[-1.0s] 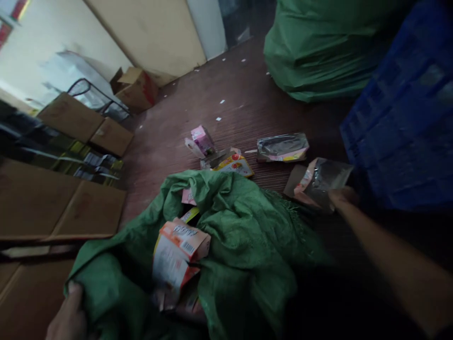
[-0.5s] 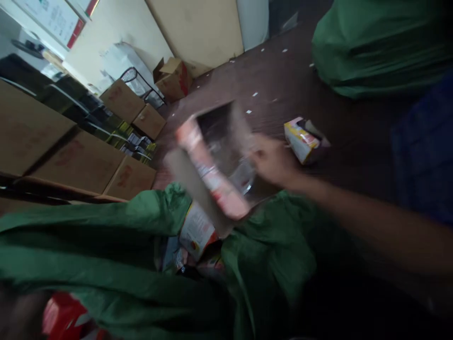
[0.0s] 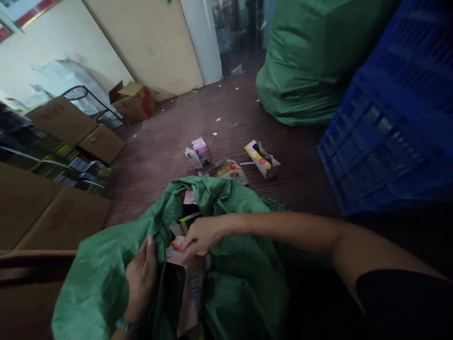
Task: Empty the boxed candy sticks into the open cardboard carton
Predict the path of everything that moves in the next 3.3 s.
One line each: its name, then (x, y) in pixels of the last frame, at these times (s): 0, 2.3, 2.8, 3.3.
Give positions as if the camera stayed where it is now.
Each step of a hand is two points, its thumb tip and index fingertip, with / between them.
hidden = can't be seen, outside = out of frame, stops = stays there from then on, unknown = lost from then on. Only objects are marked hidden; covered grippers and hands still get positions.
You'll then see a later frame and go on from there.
green woven sack: (184, 264) (206, 247) (201, 250) (194, 254)
peach-colored candy box with clear film: (185, 286) (214, 253) (214, 253) hidden
yellow and white grapefruit candy box: (226, 172) hidden hidden (206, 280)
left hand: (155, 238)/(161, 241) (200, 216)/(203, 218) unknown

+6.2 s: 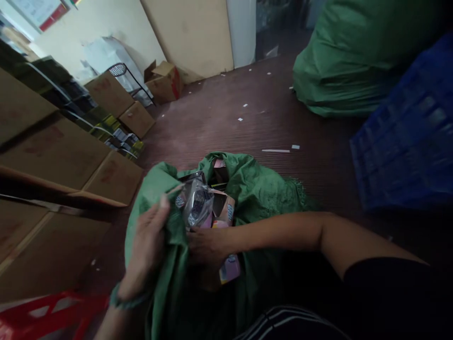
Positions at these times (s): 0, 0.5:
green woven sack: (212, 246) (215, 235)
pink and yellow candy box with clear film: (221, 231) (230, 241)
small pink candy box: (198, 210) (207, 230)
left hand: (164, 198)/(174, 196) (193, 204)/(198, 201)
right hand: (200, 272)/(189, 268) (247, 206)/(240, 200)

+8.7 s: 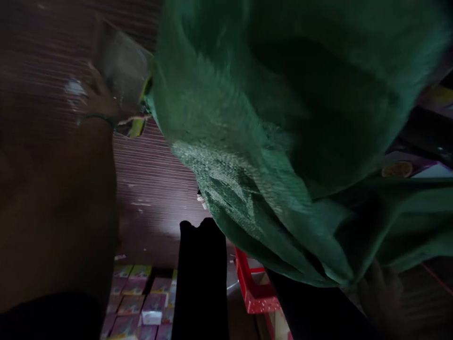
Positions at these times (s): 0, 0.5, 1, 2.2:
green woven sack: (393, 96) (347, 97) outside outside

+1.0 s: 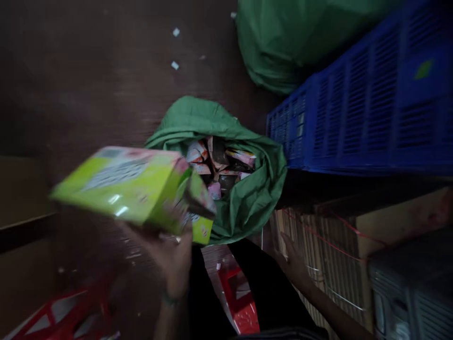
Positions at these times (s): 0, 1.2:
right hand: (278, 248)/(279, 233) outside

